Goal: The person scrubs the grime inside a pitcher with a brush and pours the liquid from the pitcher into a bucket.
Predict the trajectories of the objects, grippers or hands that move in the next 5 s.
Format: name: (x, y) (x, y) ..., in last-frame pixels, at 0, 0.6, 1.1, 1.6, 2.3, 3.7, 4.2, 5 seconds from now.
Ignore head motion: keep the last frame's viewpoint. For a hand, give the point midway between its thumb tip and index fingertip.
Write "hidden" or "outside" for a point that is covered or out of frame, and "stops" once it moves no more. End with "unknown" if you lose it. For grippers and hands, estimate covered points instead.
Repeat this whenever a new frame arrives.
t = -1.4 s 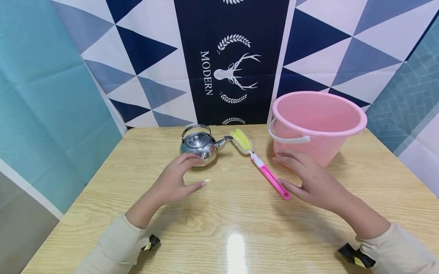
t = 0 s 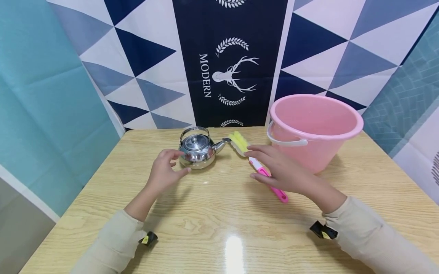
left hand: (194, 162) (191, 156) (186, 152) (184, 150) (190, 147) stops
right hand: (255, 165) (244, 164) (236, 163) (229, 159) (224, 151) (203, 140) (198, 143) (199, 142)

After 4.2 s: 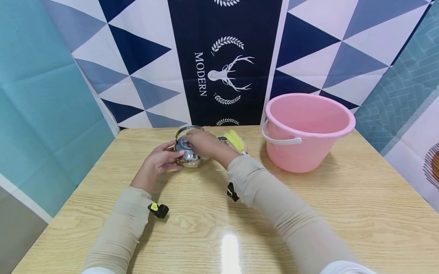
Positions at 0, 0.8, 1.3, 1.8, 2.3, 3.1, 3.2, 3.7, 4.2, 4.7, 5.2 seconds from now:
round steel teapot lid: (187, 142) (186, 139) (185, 137) (192, 139) (200, 149) (218, 179) (219, 181) (221, 191) stops
right hand: (193, 142) (194, 141) (194, 139) (202, 142) (211, 151) (229, 180) (230, 183) (231, 188) (231, 190) (227, 190) (220, 184)

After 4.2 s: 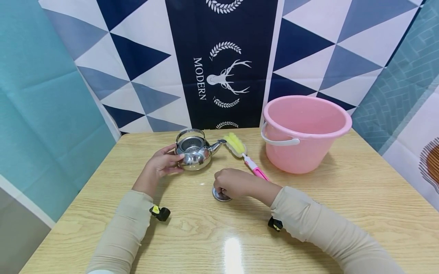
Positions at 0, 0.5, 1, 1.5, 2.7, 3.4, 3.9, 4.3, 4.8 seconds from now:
right hand: (231, 191) (227, 191) (220, 185) (211, 172) (199, 155) (199, 152) (199, 148) (197, 148) (201, 156)

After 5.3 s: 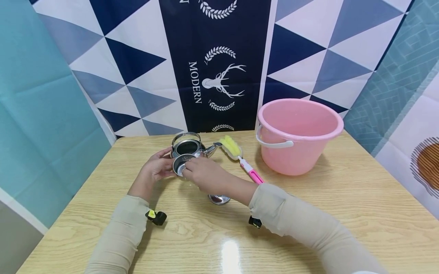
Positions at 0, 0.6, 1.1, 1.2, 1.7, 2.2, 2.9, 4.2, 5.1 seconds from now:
perforated steel strainer basket: (183, 166) (187, 187) (183, 197) (183, 199) (184, 201) stops
right hand: (199, 175) (202, 195) (200, 206) (199, 208) (200, 209) (198, 207) (207, 201) (263, 180) (262, 176)

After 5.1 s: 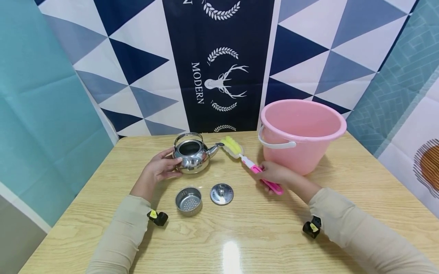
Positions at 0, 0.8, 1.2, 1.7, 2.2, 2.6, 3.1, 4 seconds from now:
pink-handled yellow sponge brush: (252, 165) (249, 154) (241, 154) (230, 154) (225, 146) (219, 138) (210, 127) (201, 133)
right hand: (264, 177) (261, 167) (256, 167) (248, 161) (243, 150) (242, 136) (227, 121) (211, 127)

